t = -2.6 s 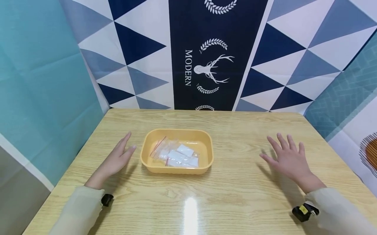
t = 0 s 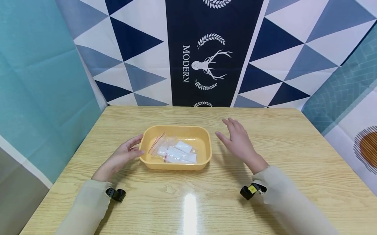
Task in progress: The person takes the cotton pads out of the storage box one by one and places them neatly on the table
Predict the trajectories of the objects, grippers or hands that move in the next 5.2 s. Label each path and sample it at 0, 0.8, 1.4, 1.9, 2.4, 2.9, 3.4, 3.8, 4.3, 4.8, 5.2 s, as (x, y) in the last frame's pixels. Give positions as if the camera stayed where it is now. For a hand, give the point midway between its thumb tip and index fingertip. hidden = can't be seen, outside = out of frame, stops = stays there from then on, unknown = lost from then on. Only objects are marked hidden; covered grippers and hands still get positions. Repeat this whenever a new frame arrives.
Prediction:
cotton pad in clear zip bag: (184, 147) (184, 147) (184, 147) (184, 147) (176, 147) (168, 147) (170, 145) (174, 143) (189, 145) (209, 144) (224, 140)
right hand: (226, 126) (201, 127) (192, 137) (192, 138) (190, 147) (184, 146) (186, 139) (191, 139) (204, 137) (226, 137) (240, 135)

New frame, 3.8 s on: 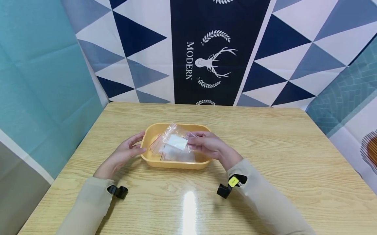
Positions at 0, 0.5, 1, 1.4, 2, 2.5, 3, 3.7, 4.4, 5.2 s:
cotton pad in clear zip bag: (177, 142) (192, 144) (213, 144) (229, 140) (233, 142) (232, 146) stops
right hand: (194, 138) (207, 136) (230, 137) (244, 135) (249, 137) (248, 138) (256, 132) (240, 126) (212, 128) (198, 139)

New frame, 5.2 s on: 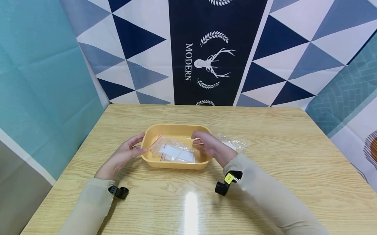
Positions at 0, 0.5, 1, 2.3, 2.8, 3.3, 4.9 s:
cotton pad in clear zip bag: (184, 155) (180, 154) (178, 153) (185, 146) (198, 142) (212, 137) (260, 145)
right hand: (198, 139) (195, 140) (187, 150) (196, 142) unknown

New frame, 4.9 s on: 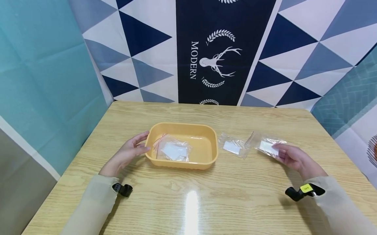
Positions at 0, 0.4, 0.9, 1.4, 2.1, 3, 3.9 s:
right hand: (279, 147) (279, 150) (282, 150) (290, 140) (273, 130) (229, 123) (203, 127)

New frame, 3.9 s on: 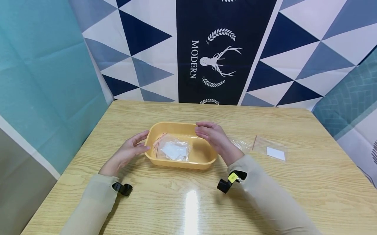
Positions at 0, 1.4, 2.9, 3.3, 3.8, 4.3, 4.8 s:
cotton pad in clear zip bag: (171, 149) (168, 150) (169, 145) (179, 146) (198, 147) (219, 151) (231, 160)
right hand: (203, 127) (183, 144) (179, 144) (189, 145) (209, 146) (229, 150) (241, 162)

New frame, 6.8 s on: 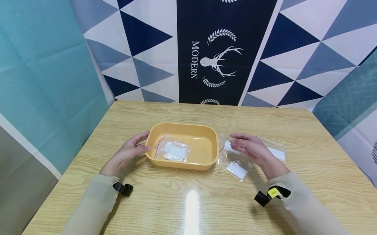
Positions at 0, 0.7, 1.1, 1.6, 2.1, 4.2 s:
cotton pad in clear zip bag: (177, 151) (177, 151) (177, 151) (177, 151) (175, 152) (192, 144)
right hand: (237, 139) (215, 133) (204, 135) (194, 140) (190, 145) (209, 143)

